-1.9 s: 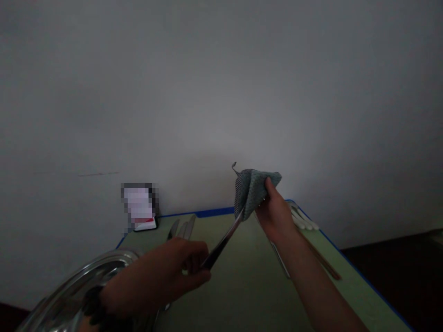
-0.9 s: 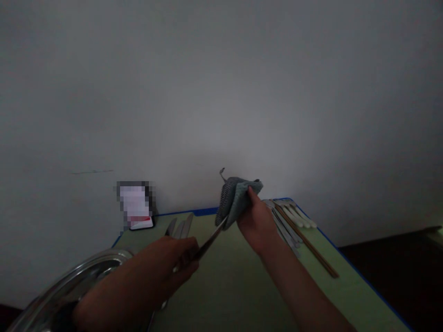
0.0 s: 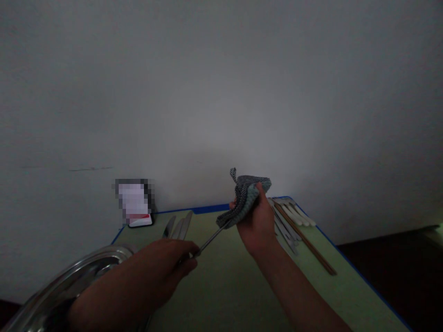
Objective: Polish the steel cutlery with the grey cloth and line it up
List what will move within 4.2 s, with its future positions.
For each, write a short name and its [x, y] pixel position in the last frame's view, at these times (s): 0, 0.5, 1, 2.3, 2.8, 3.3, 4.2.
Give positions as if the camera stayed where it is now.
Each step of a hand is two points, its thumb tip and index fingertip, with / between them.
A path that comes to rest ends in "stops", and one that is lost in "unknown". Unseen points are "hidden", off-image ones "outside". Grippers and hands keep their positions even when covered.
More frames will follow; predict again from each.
grey cloth: [244, 197] [235, 204] [248, 188] [255, 189] [222, 203] [246, 192] [220, 228]
steel table knife: [219, 231] [218, 236] [225, 219] [238, 222] [221, 226] [232, 227] [204, 201]
left hand: [196, 262]/[202, 256] [203, 264]/[203, 272] [198, 247]/[196, 262] [219, 274]/[236, 253] [218, 265]/[230, 254] [211, 287]/[223, 281] [195, 197]/[196, 190]
right hand: [257, 184]/[247, 186] [247, 187]/[237, 189] [262, 178]/[253, 175] [265, 177]/[255, 171] [233, 188]/[222, 188] [256, 181]/[247, 180] [216, 217]/[216, 231]

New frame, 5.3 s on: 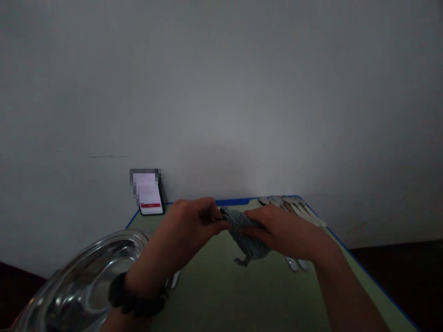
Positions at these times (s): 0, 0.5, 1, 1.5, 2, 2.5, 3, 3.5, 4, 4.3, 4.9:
grey cloth: [246, 233] [269, 214] [242, 233] [241, 222] [268, 221] [241, 239] [243, 235] [260, 222] [239, 250] [243, 241] [259, 228]
steel table knife: [224, 216] [230, 200] [218, 211] [219, 205] [232, 207] [215, 214] [221, 209] [227, 203] [211, 235] [218, 235] [225, 210]
left hand: [230, 224]/[220, 228] [183, 191]/[177, 194] [225, 220]/[213, 222] [196, 191]/[192, 190] [175, 198]/[176, 199] [223, 224]/[220, 228] [225, 213]/[224, 216] [186, 184]/[185, 189] [214, 241]/[212, 253] [210, 222]/[202, 236] [180, 186]/[170, 208]
right hand: [240, 231]/[240, 237] [268, 215]/[271, 224] [237, 229]/[235, 233] [239, 220]/[243, 229] [262, 218]/[266, 226] [233, 235]/[233, 238] [236, 231]/[239, 236] [253, 218]/[256, 226] [227, 247]/[239, 251] [233, 237]/[235, 241] [249, 221]/[253, 227]

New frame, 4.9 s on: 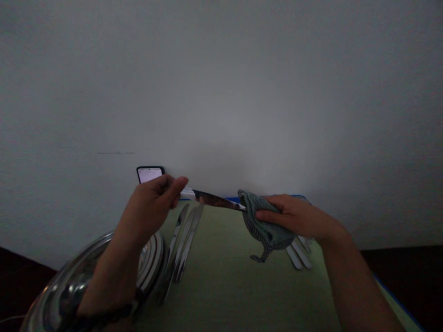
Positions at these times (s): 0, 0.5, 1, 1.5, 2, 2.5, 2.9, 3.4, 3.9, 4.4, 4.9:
grey cloth: [265, 223] [248, 205] [272, 183] [261, 184] [259, 187] [305, 186] [285, 189] [261, 195] [240, 216] [245, 212] [244, 212]
steel table knife: [231, 205] [264, 216] [255, 205] [252, 202] [250, 200] [261, 210] [258, 212] [247, 216] [241, 230] [246, 234] [247, 239]
left hand: [187, 180]/[178, 202] [218, 185]/[216, 192] [242, 226]/[243, 240] [243, 214]/[243, 230] [235, 219]/[232, 237] [237, 231]/[238, 236] [237, 233]/[233, 241] [243, 230]/[238, 240] [242, 238]/[246, 257] [248, 265]/[247, 282] [252, 275]/[254, 278]
right hand: [255, 216]/[258, 223] [245, 196]/[243, 205] [274, 173]/[271, 170] [278, 175]/[263, 178] [274, 172]/[263, 176] [306, 173]/[309, 179] [297, 175]/[288, 185] [280, 177]/[264, 191] [245, 198]/[239, 208] [247, 203]/[240, 206] [248, 201]/[243, 208]

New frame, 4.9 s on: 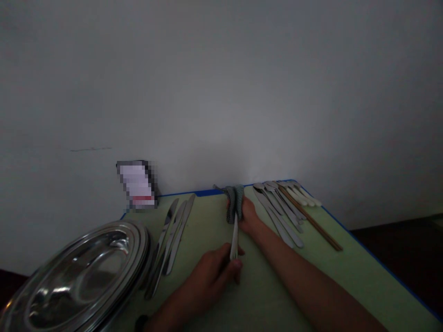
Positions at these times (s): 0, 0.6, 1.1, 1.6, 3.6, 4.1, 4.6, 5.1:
grey cloth: [234, 201] [223, 205] [215, 211] [215, 212] [234, 204] [231, 202] [241, 200] [237, 201]
steel table knife: [235, 226] [223, 220] [222, 221] [219, 223] [230, 230] [227, 223] [230, 222] [232, 224]
left hand: [240, 260]/[243, 264] [226, 232]/[227, 252] [232, 242]/[228, 260] [229, 235]/[227, 254] [233, 260]/[220, 277] [228, 243]/[233, 253] [226, 238]/[231, 222] [232, 250]/[234, 244]
right hand: [237, 190]/[232, 196] [225, 196]/[224, 197] [221, 204]/[217, 208] [218, 203]/[214, 207] [240, 188]/[231, 196] [235, 189]/[228, 197] [249, 191]/[236, 192] [243, 190]/[235, 199]

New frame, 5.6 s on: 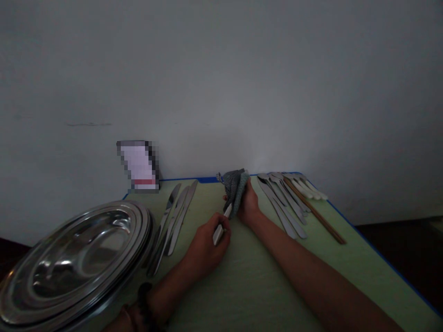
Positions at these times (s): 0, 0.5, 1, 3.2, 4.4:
grey cloth: [235, 188] [235, 191] [240, 189] [231, 195] [241, 194]
left hand: [226, 231]/[228, 232] [227, 233]/[228, 233] [228, 230]/[227, 221] [228, 221]/[228, 236] [232, 230]/[219, 251]
right hand: [248, 177]/[233, 182] [245, 178]/[232, 181] [243, 179]/[238, 185] [236, 184]/[226, 194] [246, 188]/[236, 192]

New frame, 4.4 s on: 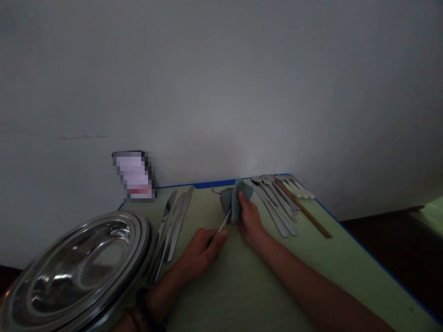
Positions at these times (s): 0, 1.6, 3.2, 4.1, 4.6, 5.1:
grey cloth: [236, 198] [242, 196] hidden [257, 178] [264, 167] [227, 203]
steel table knife: [228, 216] [235, 216] [238, 227] [244, 215] [210, 200] [222, 206]
left hand: [228, 232]/[217, 254] [232, 239]/[230, 253] [235, 248]/[224, 263] [237, 248]/[229, 265] [209, 215]/[214, 228] [219, 220]/[221, 232]

